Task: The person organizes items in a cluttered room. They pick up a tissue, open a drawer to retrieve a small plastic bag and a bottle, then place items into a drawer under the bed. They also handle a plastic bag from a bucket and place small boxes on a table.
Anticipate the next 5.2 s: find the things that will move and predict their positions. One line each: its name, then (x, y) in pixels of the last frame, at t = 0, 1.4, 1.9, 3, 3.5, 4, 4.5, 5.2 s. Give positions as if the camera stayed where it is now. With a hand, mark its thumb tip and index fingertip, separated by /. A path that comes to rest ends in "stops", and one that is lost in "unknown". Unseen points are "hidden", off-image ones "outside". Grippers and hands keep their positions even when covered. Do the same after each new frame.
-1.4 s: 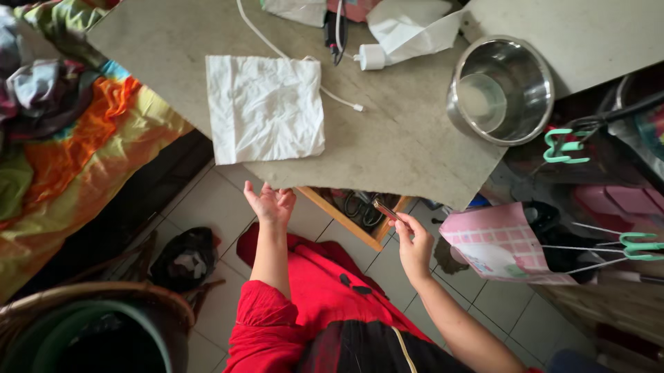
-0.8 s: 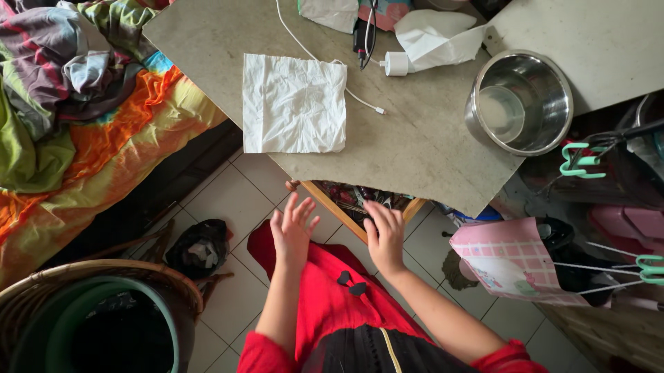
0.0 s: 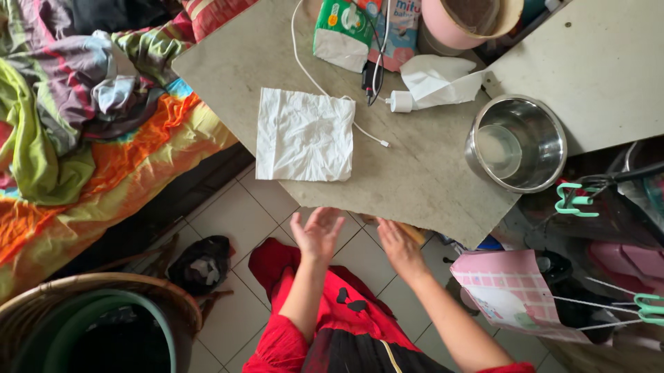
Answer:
brown wooden drawer: (399, 227) hidden (349, 216) hidden hidden hidden hidden hidden
white tissue sheet: (305, 135) (311, 139) (311, 143) (321, 150) (242, 203) (162, 319) (146, 271) hidden
left hand: (297, 214)/(325, 207) (265, 163)/(263, 183) (266, 157)/(270, 181) (250, 187)/(290, 188) (228, 194)/(270, 192) (127, 346)/(163, 286) (40, 350)/(95, 300) (164, 257)/(158, 245)
right hand: (388, 240)/(381, 222) (344, 152)/(350, 145) (348, 155)/(354, 142) (336, 181)/(332, 155) (272, 218)/(257, 205) (201, 297)/(186, 295) (177, 248)/(165, 249) (194, 259)/(197, 257)

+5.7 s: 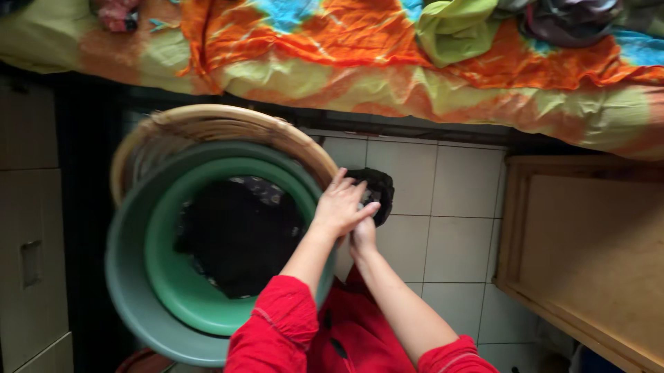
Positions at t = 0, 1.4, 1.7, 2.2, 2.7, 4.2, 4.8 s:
cream drawer of toiletries: hidden hidden hidden hidden hidden (49, 268) outside
left hand: (377, 204)/(361, 182) (297, 214)/(294, 201) (251, 238)/(250, 226) (322, 280)/(318, 267) (131, 317)/(150, 302) (39, 334)/(55, 318) (111, 312)/(136, 299)
right hand: (359, 202)/(345, 196) (314, 195)/(320, 181) (291, 193)/(300, 187) (363, 182)/(367, 172) (276, 181)/(276, 173) (117, 228)/(115, 245) (96, 283)/(98, 277)

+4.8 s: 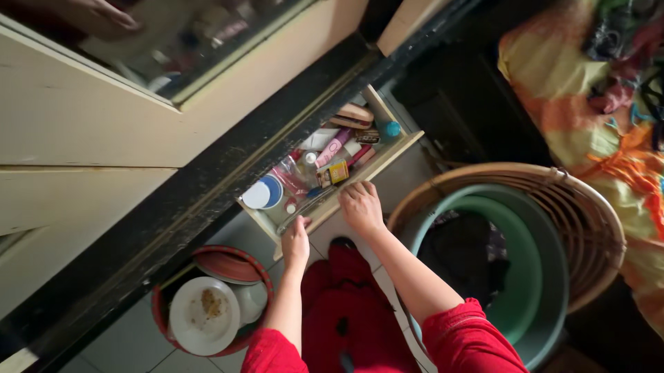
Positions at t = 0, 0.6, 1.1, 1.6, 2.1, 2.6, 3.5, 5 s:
left hand: (299, 217)/(309, 221) (296, 223)/(315, 225) (265, 215)/(276, 211) (246, 220)/(255, 219) (271, 204)/(280, 205) (276, 201)/(284, 201) (295, 189)/(364, 161) unknown
right hand: (340, 198)/(342, 195) (348, 199)/(356, 205) (340, 182)/(341, 180) (337, 174)/(333, 171) (358, 123)/(361, 102) (343, 112)/(345, 96) (412, 213)/(450, 206) unknown

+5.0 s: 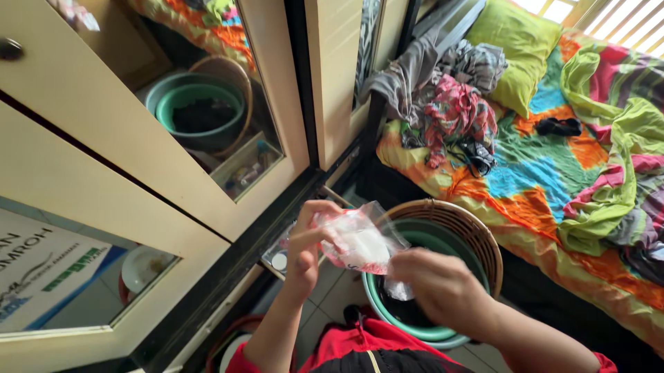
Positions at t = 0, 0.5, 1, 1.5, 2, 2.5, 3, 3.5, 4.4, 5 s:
clear plastic bag of cotton pads: (360, 241) (382, 234) (400, 239) (398, 242) (402, 250) (411, 253) (406, 257) (410, 255) (401, 244) (387, 223)
left hand: (301, 262)/(338, 249) (356, 258)/(361, 249) (362, 242)/(382, 230) (357, 242)/(380, 232) (337, 252)/(382, 241) (367, 298)/(378, 253) (355, 293)/(374, 260) (363, 276)/(380, 253) (356, 226)/(382, 222) (337, 202)/(369, 213)
right hand: (407, 282)/(394, 271) (406, 251)/(394, 238) (415, 247)/(417, 241) (420, 265)/(416, 257) (417, 255)/(421, 250) (437, 262)/(435, 258) (440, 261)/(429, 252) (424, 271)/(438, 252) (426, 265)/(408, 254) (390, 222)/(386, 207)

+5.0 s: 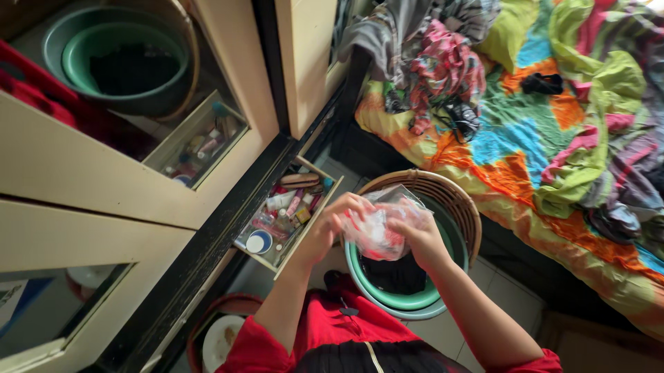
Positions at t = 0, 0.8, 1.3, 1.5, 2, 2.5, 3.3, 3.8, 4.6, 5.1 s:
clear plastic bag of cotton pads: (384, 224) (319, 240) (305, 173) (296, 172) stops
small blue flip-cap bottle: (327, 183) (327, 183) (327, 183) (327, 183) (327, 183) (327, 183) (327, 183) (329, 183) (317, 273) (354, 263)
white cotton pad: hidden hidden hidden hidden hidden hidden hidden hidden (333, 239) (375, 228)
left hand: (330, 218)/(365, 219) (280, 233)/(320, 236) (264, 209)/(291, 201) (259, 220)/(283, 214) (272, 248)/(281, 248) (248, 245)/(258, 244) (270, 243)/(281, 242) (293, 256)/(303, 257) (305, 243)/(331, 255) (349, 272)/(352, 259)
right hand: (389, 225)/(381, 204) (334, 254)/(325, 233) (318, 181)/(317, 173) (310, 174)/(308, 167) (301, 167)/(301, 164) (304, 173)/(305, 161) (339, 173)/(341, 171) (330, 190)/(339, 180) (336, 266)/(322, 256) (359, 275)/(369, 246)

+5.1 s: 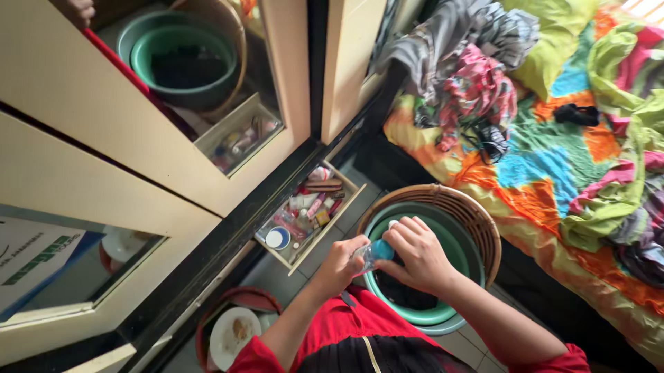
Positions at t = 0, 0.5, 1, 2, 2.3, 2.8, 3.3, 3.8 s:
small blue flip-cap bottle: (371, 254) (394, 264) (372, 255) (383, 267) (371, 267) (348, 272) (351, 274) (355, 271)
white cotton pad: (394, 224) hidden hidden (409, 238) (386, 237) (363, 243) (364, 249) (368, 246)
left hand: (366, 260)/(368, 253) (398, 281)/(386, 247) (384, 271)/(366, 241) (392, 300)/(397, 275) (380, 282)/(387, 258) (350, 245)/(364, 269) (352, 248)/(364, 272) (357, 247)/(369, 270)
right hand: (375, 267)/(387, 240) (409, 286)/(428, 259) (382, 272)/(405, 266) (419, 236)/(421, 231) (398, 252)/(388, 237) (368, 253)/(359, 245) (369, 258)/(359, 251) (374, 257)/(364, 250)

